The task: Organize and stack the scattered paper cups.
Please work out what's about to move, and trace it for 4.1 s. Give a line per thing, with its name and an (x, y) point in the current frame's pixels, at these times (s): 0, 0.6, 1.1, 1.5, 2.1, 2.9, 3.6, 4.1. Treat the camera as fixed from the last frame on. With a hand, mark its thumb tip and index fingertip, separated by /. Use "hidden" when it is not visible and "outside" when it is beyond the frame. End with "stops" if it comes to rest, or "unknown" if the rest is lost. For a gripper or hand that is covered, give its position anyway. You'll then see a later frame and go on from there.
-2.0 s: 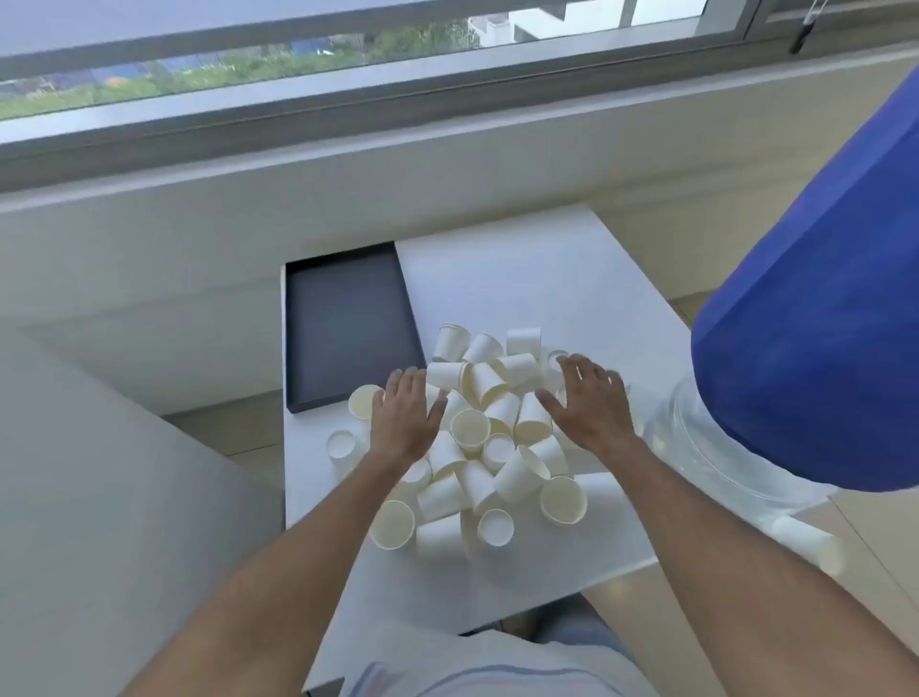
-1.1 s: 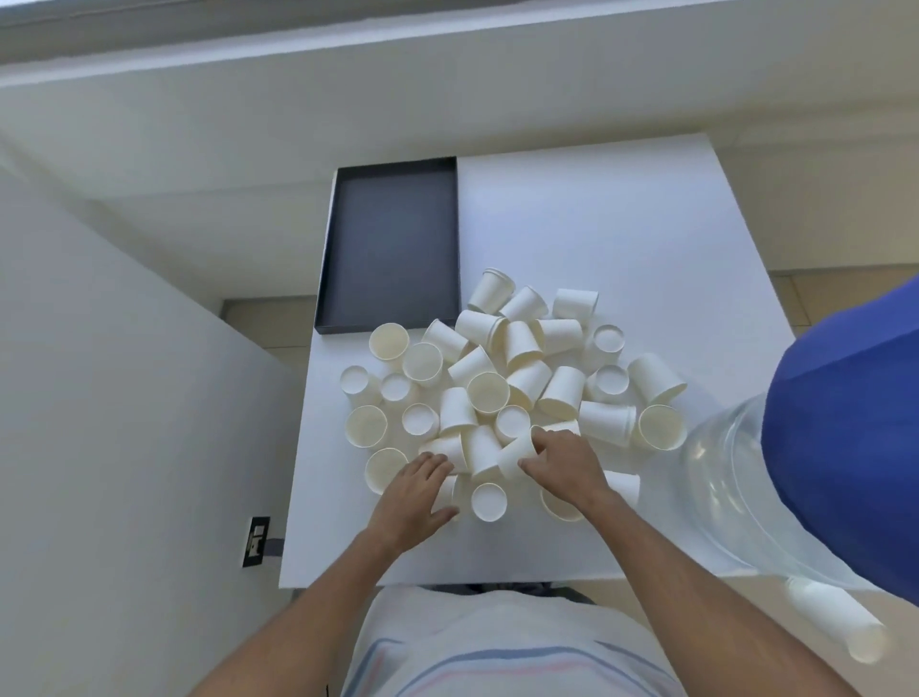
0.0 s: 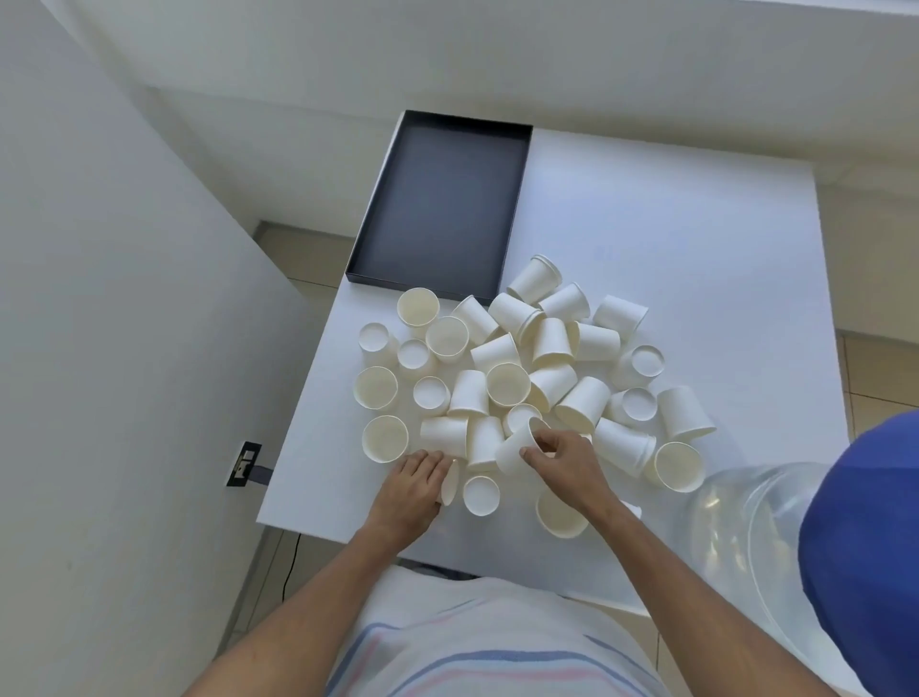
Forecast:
white paper cup, growing into a tall stack: (444, 481) (429, 447) (421, 430) (381, 416) (395, 440) (357, 418) (372, 390) (385, 399)
white paper cup: (521, 448) (453, 425) (426, 422) hidden hidden hidden hidden hidden
white paper cup: (561, 514) (561, 514) (561, 514) (561, 514) (556, 507) (540, 431) (507, 384) (504, 387)
left hand: (427, 527)/(448, 470) (456, 463)/(424, 420) (437, 446)/(419, 394) (397, 441)/(377, 417) (403, 473)/(393, 432) (371, 440)/(342, 386) (386, 409)/(357, 366) (396, 421)/(371, 377)
right hand: (528, 451)/(555, 463) (469, 425)/(483, 448) (424, 443)/(424, 430) (508, 488)/(535, 444) (563, 568)/(558, 493) (533, 451)/(556, 403) (501, 408)/(514, 359) (491, 410)/(509, 364)

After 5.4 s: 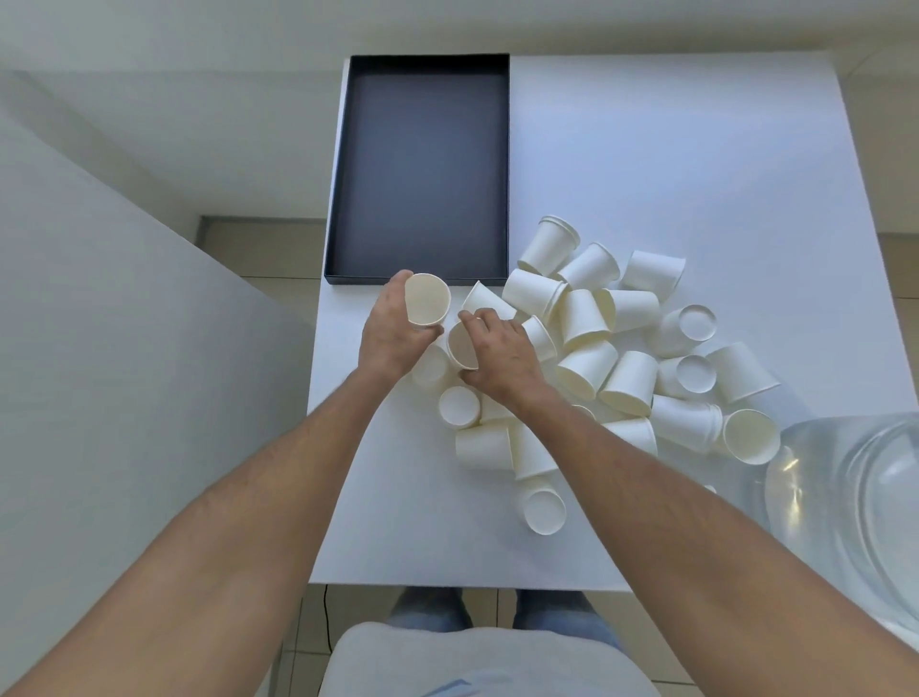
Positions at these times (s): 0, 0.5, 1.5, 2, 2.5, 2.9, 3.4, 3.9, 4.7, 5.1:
white paper cup, growing into a tall stack: (425, 300) (430, 297) (475, 419) (476, 446) (464, 423) (449, 430) (451, 444) (468, 445) (468, 470) (463, 475)
white paper cup: (467, 343) (513, 300) hidden hidden hidden hidden hidden hidden hidden hidden
white paper cup: (543, 509) (543, 509) (543, 509) (535, 512) (584, 435) (566, 420) (551, 420) (579, 382) (506, 419) (505, 432)
left hand: (443, 328)/(408, 277) (440, 330)/(419, 269) (485, 460)/(469, 376) (489, 489)/(473, 404) (479, 462)/(457, 381) (467, 469)/(440, 390) (468, 484)/(439, 405) (482, 482)/(460, 401) (490, 502)/(469, 402) (484, 509)/(471, 411)
right hand: (461, 373)/(465, 313) (488, 318)/(528, 262) (521, 495)/(540, 463) (536, 579)/(542, 517) (580, 471)/(592, 415) (567, 446)/(568, 394) (557, 441)/(562, 395) (585, 402)/(597, 384) (510, 434)/(511, 371) (504, 441)/(506, 386)

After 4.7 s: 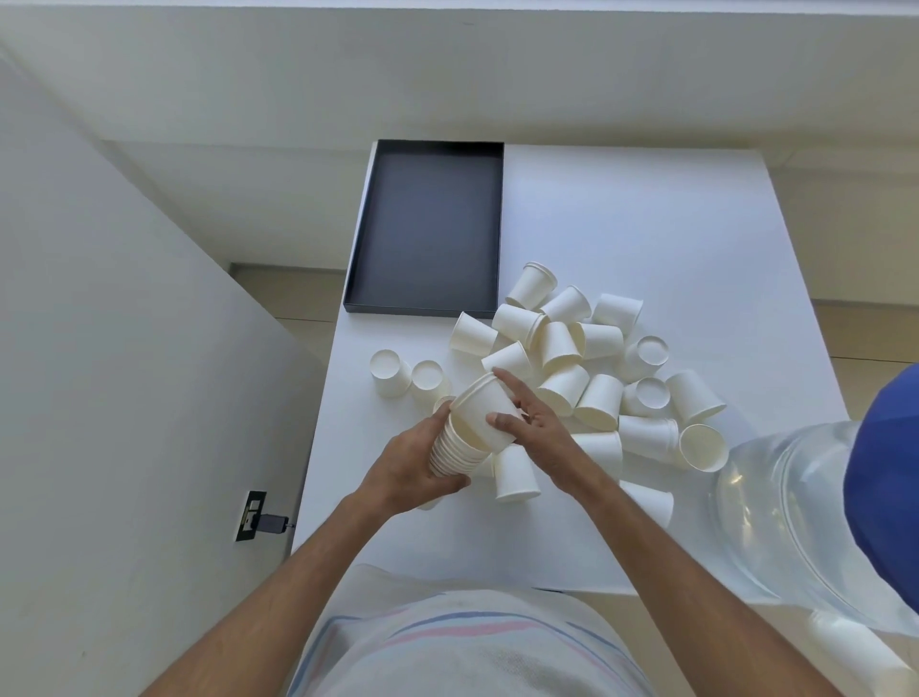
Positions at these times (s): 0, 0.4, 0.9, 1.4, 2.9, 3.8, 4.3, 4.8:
white paper cup, growing into a tall stack: (454, 451) (450, 458) (461, 427) (486, 432) (517, 437) (538, 442) (545, 430) (557, 431)
white paper cup: (388, 371) (388, 371) (388, 371) (388, 371) (420, 369) (428, 378) (450, 416) (450, 425)
white paper cup: (428, 379) (428, 379) (428, 379) (428, 379) hidden (450, 383) (463, 365) (463, 365)
left hand: (470, 478)/(457, 396) (466, 487)/(458, 405) (477, 455)/(459, 381) (466, 417)/(448, 370) (429, 384)/(423, 341) (436, 401)/(421, 345) (449, 440)/(459, 384) (444, 447)/(455, 397)
right hand: (487, 414)/(491, 369) (482, 420)/(486, 382) (470, 420)/(484, 392) (475, 425)/(507, 387) (496, 426)/(543, 382) (521, 428)/(571, 387) (527, 420)/(575, 380) (538, 420)/(589, 381)

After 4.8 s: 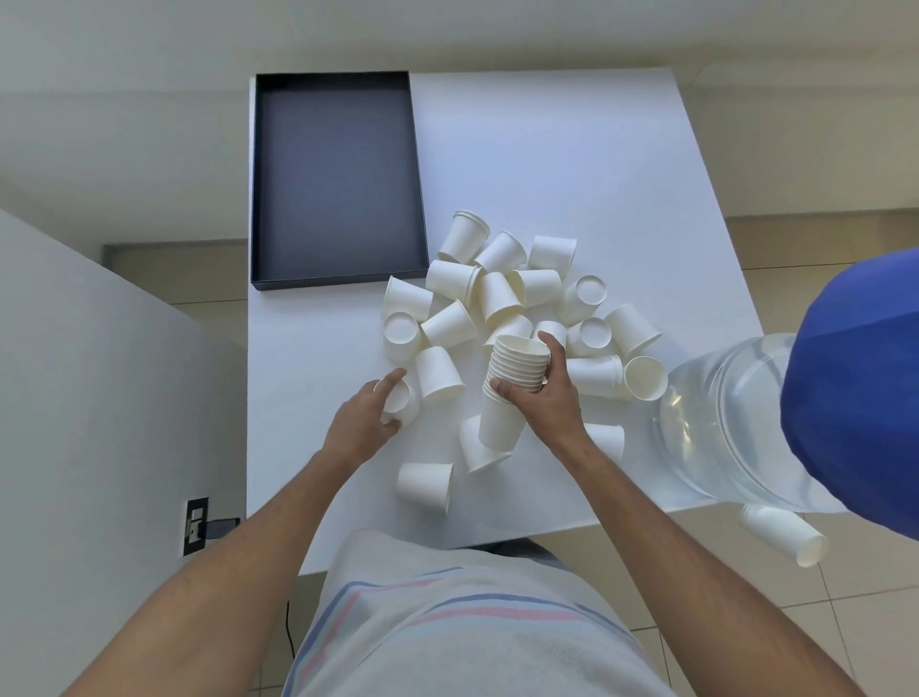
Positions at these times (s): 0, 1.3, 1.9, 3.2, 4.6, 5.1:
white paper cup, growing into a tall stack: (511, 389) (509, 356) (497, 339) (398, 397) (384, 430) (381, 425)
white paper cup: (398, 398) (399, 334) (370, 340) hidden hidden hidden
white paper cup: (425, 486) (425, 486) (425, 486) (425, 486) (407, 407) hidden
left hand: (396, 422)/(399, 368) (402, 355)/(396, 308) (388, 356)/(352, 317) (414, 422)/(388, 348) (386, 476)/(378, 400) (375, 477)/(365, 399)
right hand: (490, 382)/(536, 332) (494, 349)/(533, 315) (494, 321)/(530, 312) (448, 367)/(463, 373) (434, 404)/(425, 403) (488, 451)/(493, 473)

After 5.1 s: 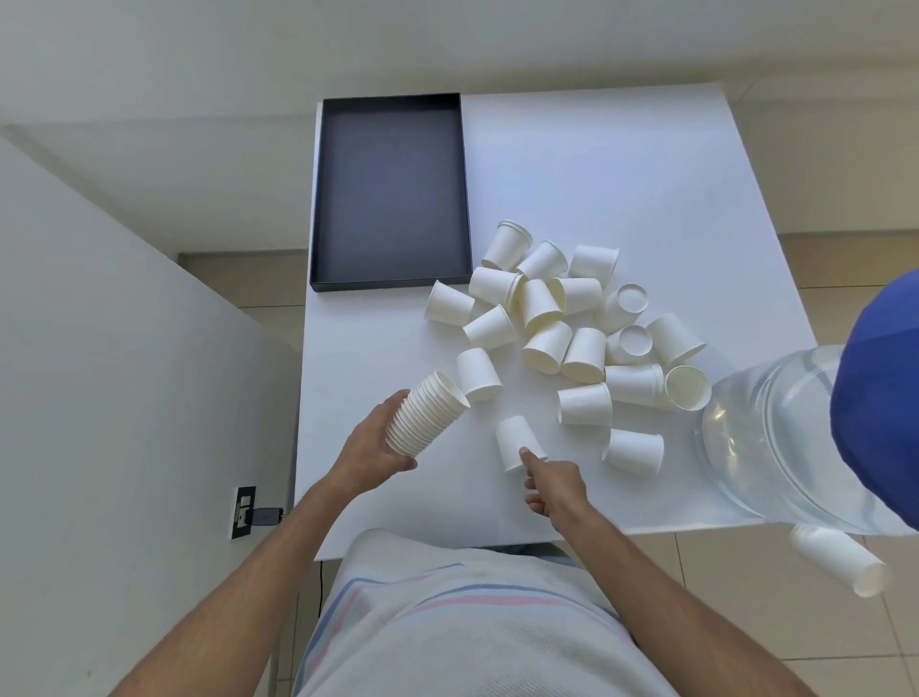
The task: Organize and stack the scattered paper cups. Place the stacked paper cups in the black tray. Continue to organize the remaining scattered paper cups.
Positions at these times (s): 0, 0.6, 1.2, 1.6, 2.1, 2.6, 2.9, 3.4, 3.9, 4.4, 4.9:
white paper cup, growing into a tall stack: (424, 417) (405, 432) (397, 406) (340, 289) (313, 242) (326, 224) (322, 219) (305, 230) (316, 243) stops
white paper cup: (518, 443) (475, 412) (433, 389) hidden hidden hidden hidden hidden hidden hidden hidden
left hand: (415, 468)/(409, 394) (388, 475)/(397, 402) (388, 449)/(398, 374) (323, 331)/(333, 264) (305, 251)/(337, 228) (311, 253)/(324, 252) (299, 243)/(314, 244) (323, 264)/(344, 247) (389, 366)/(404, 342) (504, 405)/(514, 380) (578, 421)/(572, 386)
right hand: (524, 451)/(529, 473) (489, 409)/(487, 422) (428, 390)/(425, 388) (461, 355)/(466, 346) (544, 404)/(547, 395) (547, 436)/(553, 425) (558, 456)/(563, 442) (552, 455)/(556, 442) (595, 457)/(595, 450) (661, 447)/(671, 446) (657, 440)/(653, 465)

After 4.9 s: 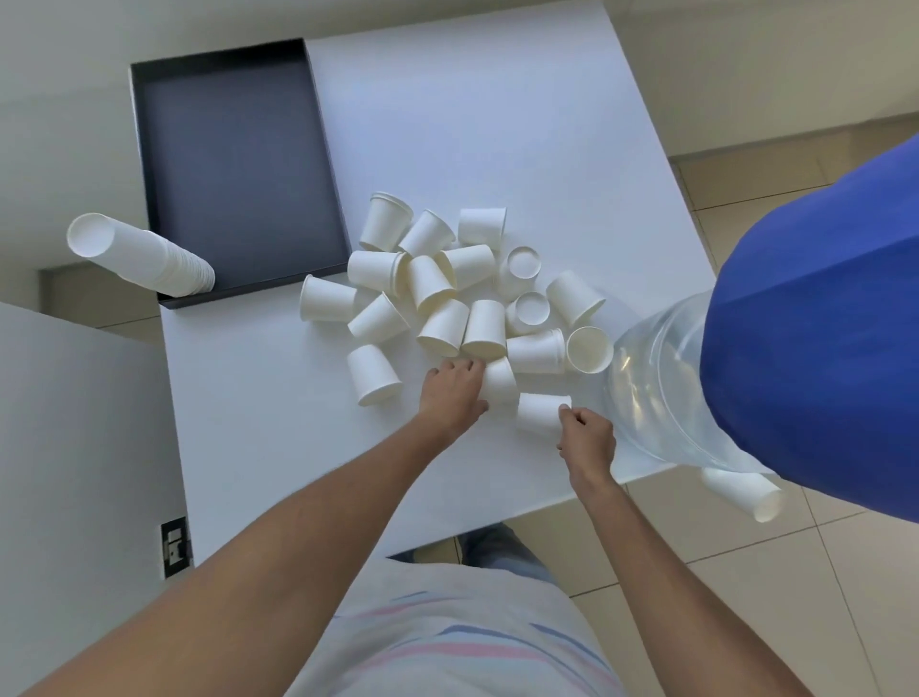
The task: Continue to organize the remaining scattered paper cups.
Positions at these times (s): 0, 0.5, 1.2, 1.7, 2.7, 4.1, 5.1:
white paper cup, growing into a short stack: (497, 381) (461, 405) (420, 418) (390, 424) (406, 433) (426, 407) (390, 406)
white paper cup: (544, 412) (528, 400) (429, 414) hidden hidden hidden hidden
white paper cup: (484, 329) (484, 329) (484, 329) (484, 329) (484, 329) (451, 370) (489, 428)
left hand: (485, 404)/(474, 367) (452, 425)/(449, 380) (427, 446)/(419, 382) (395, 453)/(382, 391) (409, 458)/(400, 399) (440, 438)/(422, 375) (410, 430)/(377, 379)
right hand: (565, 410)/(564, 436) (556, 399)/(551, 421) (426, 420)/(429, 444) (526, 357)/(535, 336) (597, 367)/(585, 355) (428, 396)/(429, 405) (515, 324)/(536, 297)

